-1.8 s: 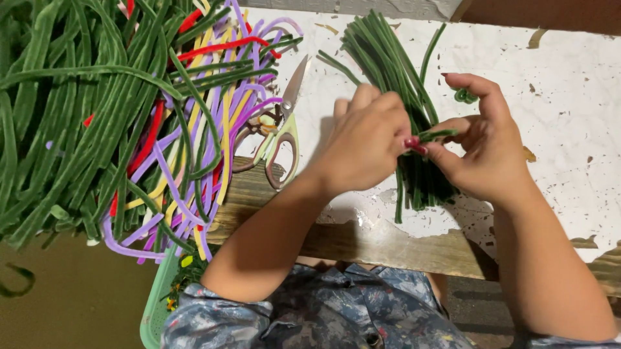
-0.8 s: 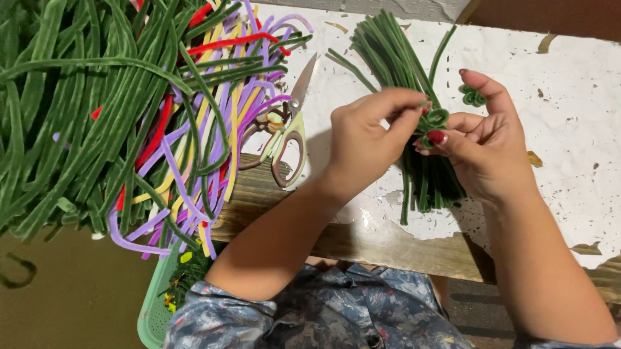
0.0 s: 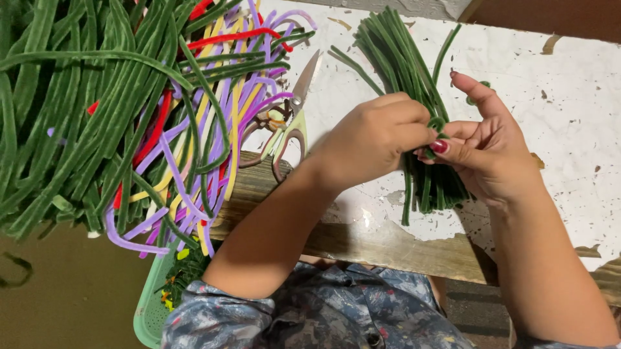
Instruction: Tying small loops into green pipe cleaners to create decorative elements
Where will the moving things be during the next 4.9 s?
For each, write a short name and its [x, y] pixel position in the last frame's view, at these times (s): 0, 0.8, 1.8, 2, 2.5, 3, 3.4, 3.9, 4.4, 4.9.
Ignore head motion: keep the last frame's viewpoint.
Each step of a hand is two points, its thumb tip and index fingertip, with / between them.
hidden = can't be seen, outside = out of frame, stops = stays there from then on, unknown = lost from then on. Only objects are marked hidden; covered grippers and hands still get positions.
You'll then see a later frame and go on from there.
looped green pipe cleaner flower: [435, 132] [440, 124] [450, 149] [451, 148] [434, 148] [446, 130] [442, 163] [422, 146] [445, 123] [432, 120]
left hand: [416, 129]/[435, 138] [423, 129]/[442, 110] [454, 132]/[465, 135] [452, 135]/[447, 138] [421, 153]/[420, 153] [415, 126]/[442, 114] [444, 146]/[429, 151] [415, 152]/[414, 158] [434, 113]/[426, 114] [419, 112]/[412, 128]
right hand: [443, 150]/[454, 81] [448, 139]/[475, 76] [462, 162]/[444, 102] [461, 157]/[451, 99] [446, 155]/[477, 104] [454, 137]/[490, 82] [452, 166]/[443, 106] [438, 162]/[451, 113] [445, 133]/[490, 72] [434, 134]/[479, 70]

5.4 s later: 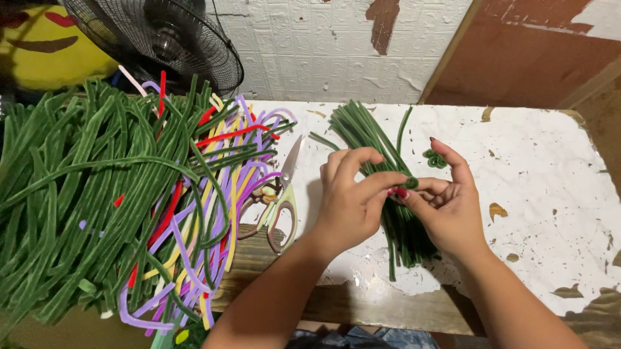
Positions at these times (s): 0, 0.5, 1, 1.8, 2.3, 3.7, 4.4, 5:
looped green pipe cleaner flower: [408, 184] [407, 193] [404, 195] [408, 196] [403, 185] [391, 183] [403, 178] [392, 180]
left hand: [388, 185]/[401, 180] [387, 188]/[398, 195] [391, 196]/[391, 200] [401, 199]/[404, 187] [389, 181]/[390, 181] [375, 178]/[375, 183] [383, 172]/[386, 167] [384, 175]/[381, 162]
right hand: [401, 195]/[436, 145] [404, 205]/[438, 141] [402, 208]/[433, 141] [410, 208]/[432, 143] [401, 195]/[439, 143] [403, 200]/[428, 140] [407, 183]/[449, 138] [403, 195]/[413, 158]

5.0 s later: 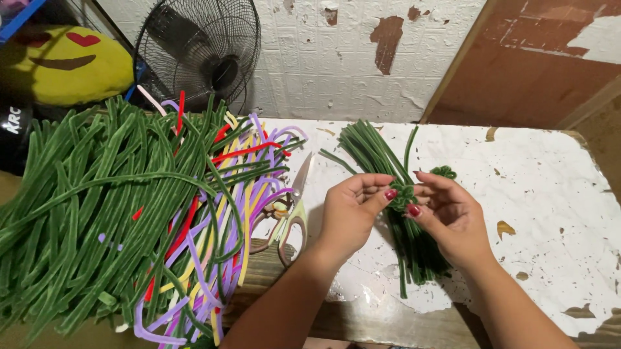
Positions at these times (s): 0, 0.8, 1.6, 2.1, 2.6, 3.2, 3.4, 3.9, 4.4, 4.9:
looped green pipe cleaner flower: [402, 196] [458, 176] stops
green pipe cleaner: hidden hidden [384, 207] [377, 199] [392, 181] [407, 198] [408, 212] [430, 213] [410, 225] [407, 223]
left hand: [395, 191]/[392, 178] [379, 214]/[394, 196] [378, 202]/[383, 204] [370, 199]/[376, 179] [369, 192]/[385, 181] [379, 208]/[405, 202] [399, 223]/[414, 216] [402, 208]/[407, 198] [398, 208]/[408, 203] [399, 208]/[413, 208]
right hand: [413, 210]/[422, 175] [468, 186]/[470, 157] [399, 209]/[391, 199] [396, 211]/[391, 201] [442, 175]/[442, 153] [451, 187]/[438, 165] [440, 184]/[434, 168] [424, 201]/[421, 189] [407, 219]/[404, 231] [409, 215]/[405, 230]

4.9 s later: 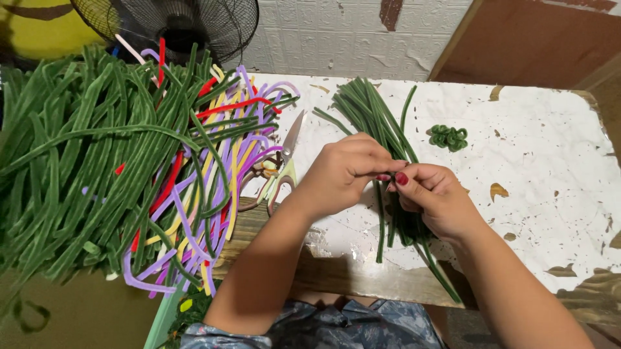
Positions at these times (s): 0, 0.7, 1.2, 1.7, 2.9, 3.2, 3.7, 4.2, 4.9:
green pipe cleaner: [396, 184] [388, 246] [412, 301] [413, 301] [399, 293] [402, 267] [434, 253] [412, 247] [371, 177]
left hand: [388, 167]/[402, 167] [391, 247]/[411, 235] [391, 334]/[393, 309] [399, 311]/[375, 319] [377, 274]/[383, 273] [392, 264]/[379, 275] [389, 268]/[383, 243] [370, 276]/[386, 258] [365, 174]/[361, 162]
right hand: [400, 177]/[395, 191] [395, 237]/[398, 244] [425, 298]/[413, 286] [421, 296]/[406, 291] [411, 296]/[411, 300] [396, 286]/[398, 268] [438, 268]/[439, 250] [429, 235]/[409, 207] [381, 192]/[383, 202]

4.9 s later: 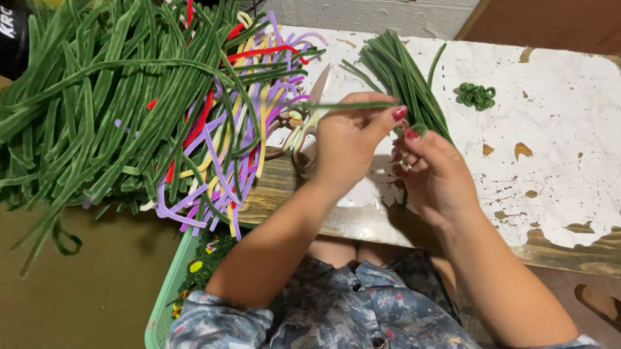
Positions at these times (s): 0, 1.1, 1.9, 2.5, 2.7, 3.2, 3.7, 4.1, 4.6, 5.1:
green pipe cleaner: [406, 118] [425, 116] [420, 102] [424, 110] [423, 116] [434, 97] [428, 105] [425, 102] [426, 104] [446, 95]
left hand: [402, 111]/[397, 101] [404, 107]/[429, 86] [405, 97]/[409, 86] [398, 103]/[407, 107] [407, 124]/[407, 127] [416, 101]/[419, 98] [413, 104]/[411, 116] [413, 101]/[412, 111] [411, 101]/[404, 112] [437, 116]/[433, 104]
right hand: [412, 136]/[413, 146] [420, 113]/[420, 122] [419, 108]/[422, 118] [423, 120]/[422, 124] [418, 118]/[420, 123] [429, 107]/[433, 106] [428, 105]/[431, 108] [424, 110]/[429, 108] [431, 108]/[427, 109] [449, 99]/[454, 102]

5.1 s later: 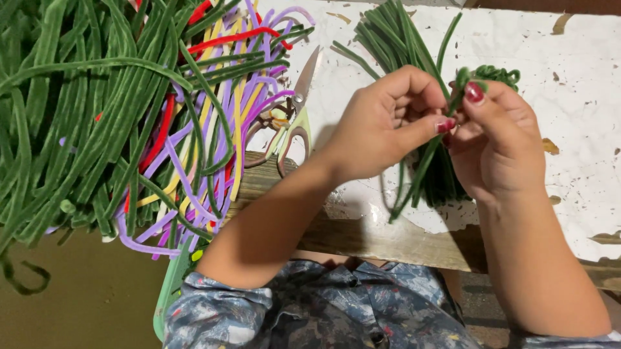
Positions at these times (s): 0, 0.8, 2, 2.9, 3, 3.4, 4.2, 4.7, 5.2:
green pipe cleaner: [458, 95] [427, 107] [425, 121] [436, 110] [435, 113] [431, 122] [427, 107] [455, 90] [501, 78]
left hand: [445, 124]/[441, 109] [413, 84]/[418, 62] [413, 125]/[407, 131] [414, 100]/[428, 104] [430, 112]/[420, 108] [419, 137]/[406, 136] [415, 99]/[404, 122] [448, 117]/[443, 125] [446, 122]/[460, 99]
right hand: [463, 98]/[469, 102] [427, 114]/[430, 112] [429, 118]/[433, 120] [439, 116]/[441, 116] [439, 121]/[440, 121] [434, 116]/[439, 118] [425, 112]/[433, 112] [460, 104]/[466, 92] [500, 87]/[514, 81]

